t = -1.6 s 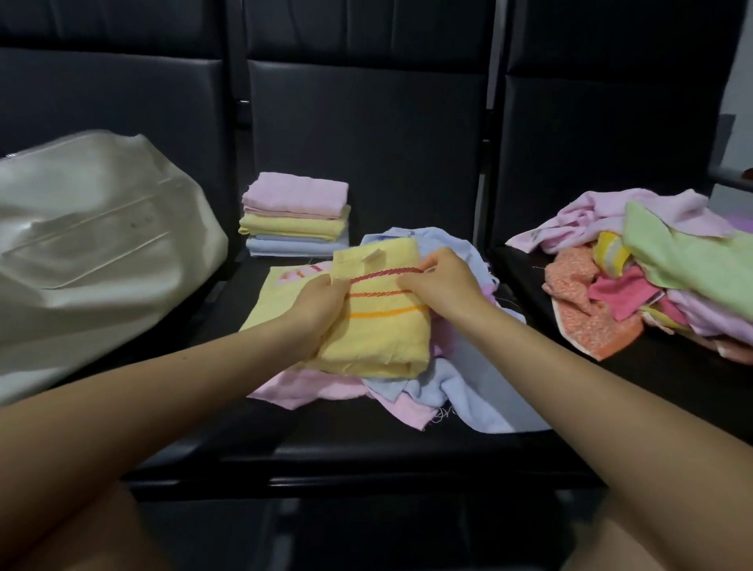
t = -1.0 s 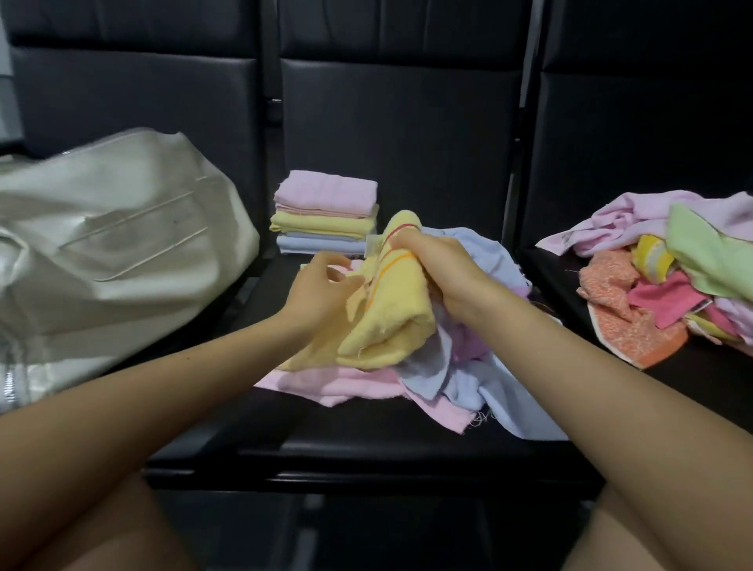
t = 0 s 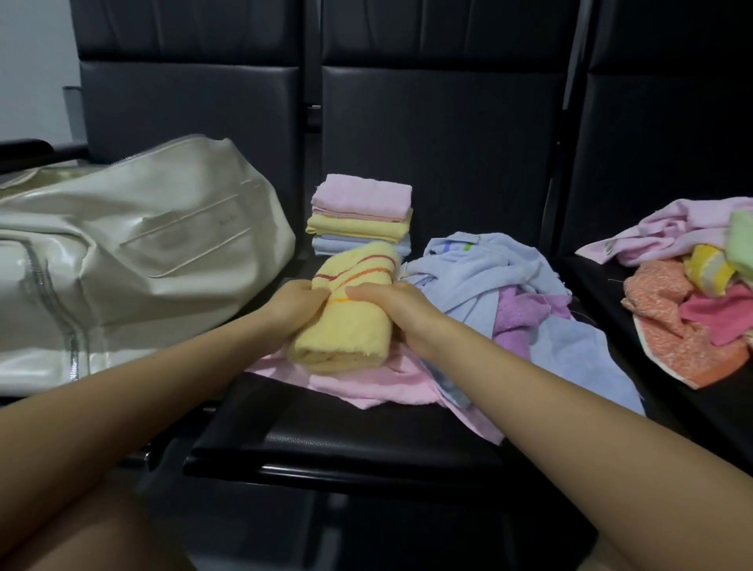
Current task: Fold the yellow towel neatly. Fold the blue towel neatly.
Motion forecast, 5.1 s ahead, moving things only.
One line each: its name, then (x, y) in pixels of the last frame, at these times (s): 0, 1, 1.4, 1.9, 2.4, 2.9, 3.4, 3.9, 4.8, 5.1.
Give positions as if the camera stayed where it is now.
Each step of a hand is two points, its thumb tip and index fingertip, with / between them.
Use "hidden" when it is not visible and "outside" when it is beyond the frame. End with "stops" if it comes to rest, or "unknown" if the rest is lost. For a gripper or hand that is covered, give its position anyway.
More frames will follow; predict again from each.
yellow towel with red and orange stripes: (347, 308) (446, 252) (400, 224) (380, 156) (370, 177) stops
blue towel with black, violet and green stripes: (494, 259) (494, 259) (494, 259) (494, 259) (494, 259) (494, 259) (494, 259) (522, 278) (517, 301) (556, 294)
plain light blue towel: (482, 324) (482, 324) (482, 324) (482, 324) (482, 324) (492, 326) (609, 306) (483, 330) (450, 329) (450, 329)
left hand: (326, 287)/(331, 299) (409, 209)/(430, 246) (373, 192)/(384, 218) (367, 151)/(316, 134) (383, 198)/(371, 205) (401, 283)/(380, 304) (365, 201)/(387, 226) (402, 276)/(408, 284) (390, 238)/(394, 244) (506, 198)/(506, 171)
right hand: (339, 291)/(355, 289) (448, 222)/(441, 228) (439, 220)/(425, 240) (410, 155)/(429, 151) (458, 190)/(450, 195) (484, 283)/(487, 284) (589, 225)/(588, 244) (551, 283)/(549, 293) (600, 184)/(562, 228) (606, 140)/(558, 165)

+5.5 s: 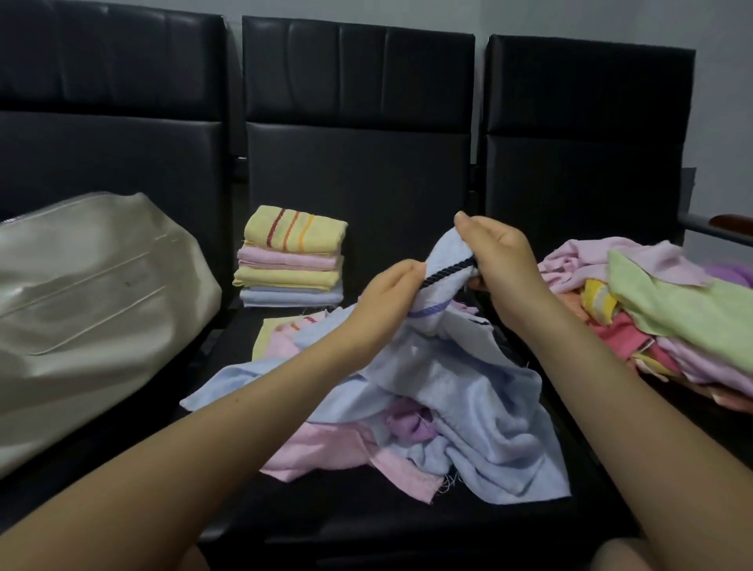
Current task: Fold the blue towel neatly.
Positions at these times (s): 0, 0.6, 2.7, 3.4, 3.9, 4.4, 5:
blue towel with black, violet and green stripes: (453, 353) (438, 349) (377, 384) (372, 364) (371, 365) (389, 313) (378, 348)
left hand: (418, 272)/(424, 296) (410, 290)/(374, 317) (265, 275)/(273, 289) (247, 333)/(252, 348) (287, 373)/(269, 397) (231, 267)/(242, 264) (307, 339)/(284, 363)
right hand: (455, 216)/(450, 250) (455, 234)/(431, 258) (451, 285)/(439, 284) (463, 318)/(468, 324) (442, 462)/(481, 437) (505, 253)/(518, 264) (457, 381)/(500, 388)

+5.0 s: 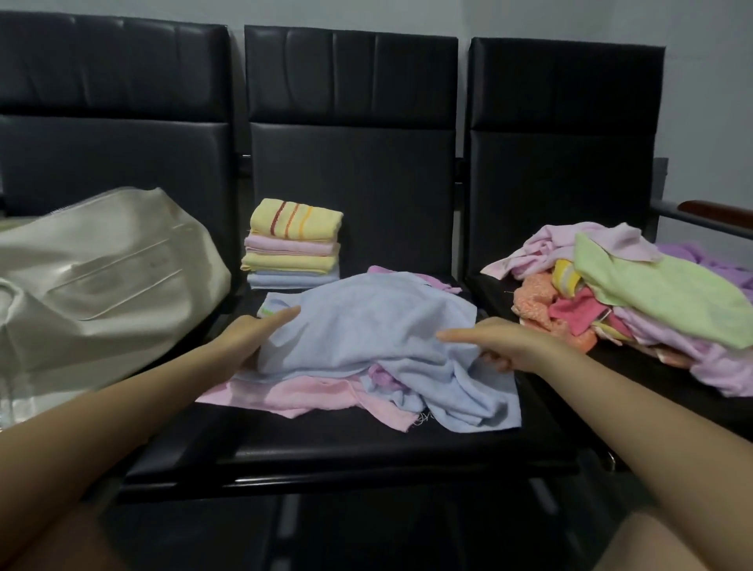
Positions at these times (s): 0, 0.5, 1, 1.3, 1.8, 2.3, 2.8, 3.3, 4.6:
blue towel with black, violet and green stripes: (371, 324) (372, 318) (375, 294) (377, 313) (374, 317) (367, 333) (380, 353) (369, 337) (361, 330)
left hand: (306, 304)/(287, 331) (292, 316)/(267, 335) (290, 248)/(291, 253) (306, 281)/(305, 295) (308, 324)/(290, 337) (262, 264)/(277, 267) (340, 345)/(329, 346) (343, 400)/(335, 397) (327, 287)/(343, 300)
right hand: (431, 339)/(469, 346) (444, 294)/(437, 304) (442, 269)/(433, 267) (444, 301)/(436, 303) (432, 307)/(436, 323) (450, 256)/(443, 261) (447, 286)/(459, 285) (372, 411)/(378, 400) (401, 305)/(413, 320)

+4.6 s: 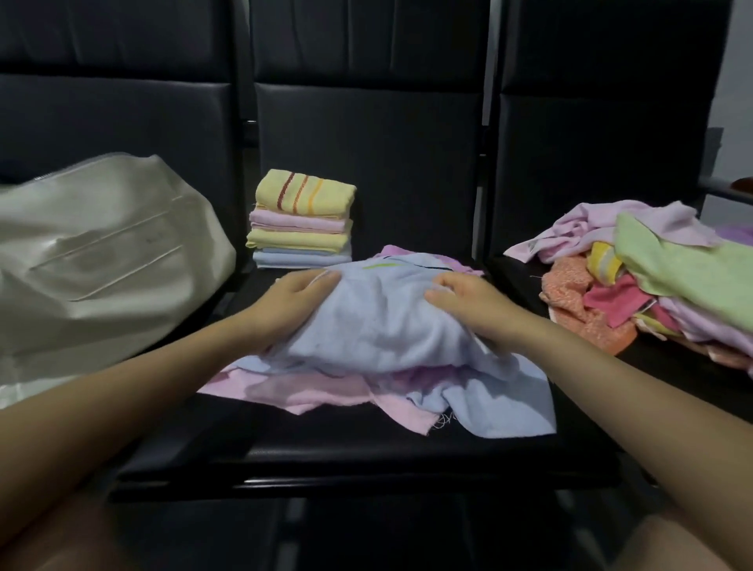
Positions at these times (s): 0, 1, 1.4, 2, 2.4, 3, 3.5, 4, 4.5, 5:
blue towel with black, violet and green stripes: (376, 318) (361, 350) (363, 356) (356, 351) (357, 349) (368, 259) (392, 208) (374, 342) (373, 362) (373, 367)
left hand: (339, 270)/(357, 284) (280, 279)/(272, 299) (293, 294)/(288, 305) (288, 302)/(272, 312) (270, 306)/(249, 310) (216, 98)/(223, 111) outside (259, 213)/(264, 233) (275, 243)/(281, 242) (284, 266)/(276, 265)
right hand: (421, 291)/(435, 308) (450, 249)/(443, 257) (431, 268)/(433, 272) (434, 254)/(430, 261) (433, 267)/(444, 278) (520, 97)/(513, 131) outside (485, 230)/(484, 231) (455, 252)/(451, 252) (430, 258)/(441, 243)

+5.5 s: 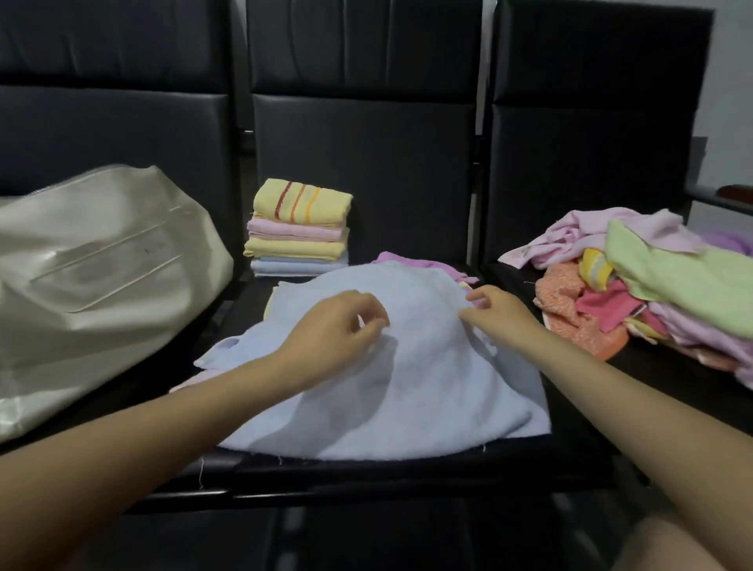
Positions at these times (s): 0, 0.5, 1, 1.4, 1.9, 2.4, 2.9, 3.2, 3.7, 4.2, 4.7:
blue towel with black, violet and green stripes: (394, 365) (372, 355) (367, 348) (382, 331) (385, 360) (375, 328) (365, 319) (367, 322) (386, 317) (386, 306) (376, 310)
left hand: (380, 318)/(385, 324) (427, 456)/(425, 403) (412, 402)/(407, 413) (366, 349)/(323, 354) (306, 370)/(277, 395) (276, 275)/(273, 292) (284, 273)/(279, 289) (295, 293)/(291, 303) (330, 264)/(335, 257) (364, 276)/(384, 282) (349, 283)/(361, 276)
right hand: (461, 314)/(461, 303) (504, 376)/(500, 380) (436, 450)/(422, 387) (482, 319)/(461, 327) (470, 378)/(462, 388) (475, 268)/(467, 279) (443, 276)/(443, 285) (445, 284)/(455, 283) (450, 288)/(468, 306) (424, 236)/(414, 258) (405, 264)/(404, 257)

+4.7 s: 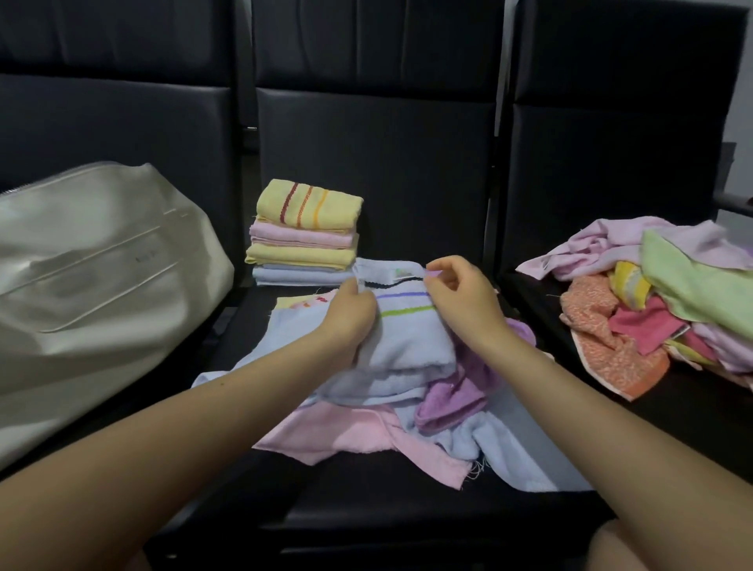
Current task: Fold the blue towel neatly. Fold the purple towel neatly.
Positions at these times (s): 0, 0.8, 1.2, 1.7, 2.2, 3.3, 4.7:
blue towel with black, violet and green stripes: (394, 330) (378, 330) (307, 328) (285, 344) (322, 283) (372, 246) (312, 191)
purple towel: (461, 383) (461, 383) (461, 383) (461, 383) (461, 383) (461, 383) (493, 344)
left hand: (364, 298)/(376, 290) (324, 285)/(336, 280) (305, 288)/(320, 307) (250, 327)/(246, 348) (283, 248)/(294, 273) (327, 219)/(311, 209) (403, 307)/(391, 318)
right hand: (427, 278)/(425, 271) (403, 283)/(413, 297) (337, 278)/(329, 285) (281, 333)/(300, 355) (309, 275)/(304, 278) (407, 238)/(403, 251) (461, 320)/(499, 330)

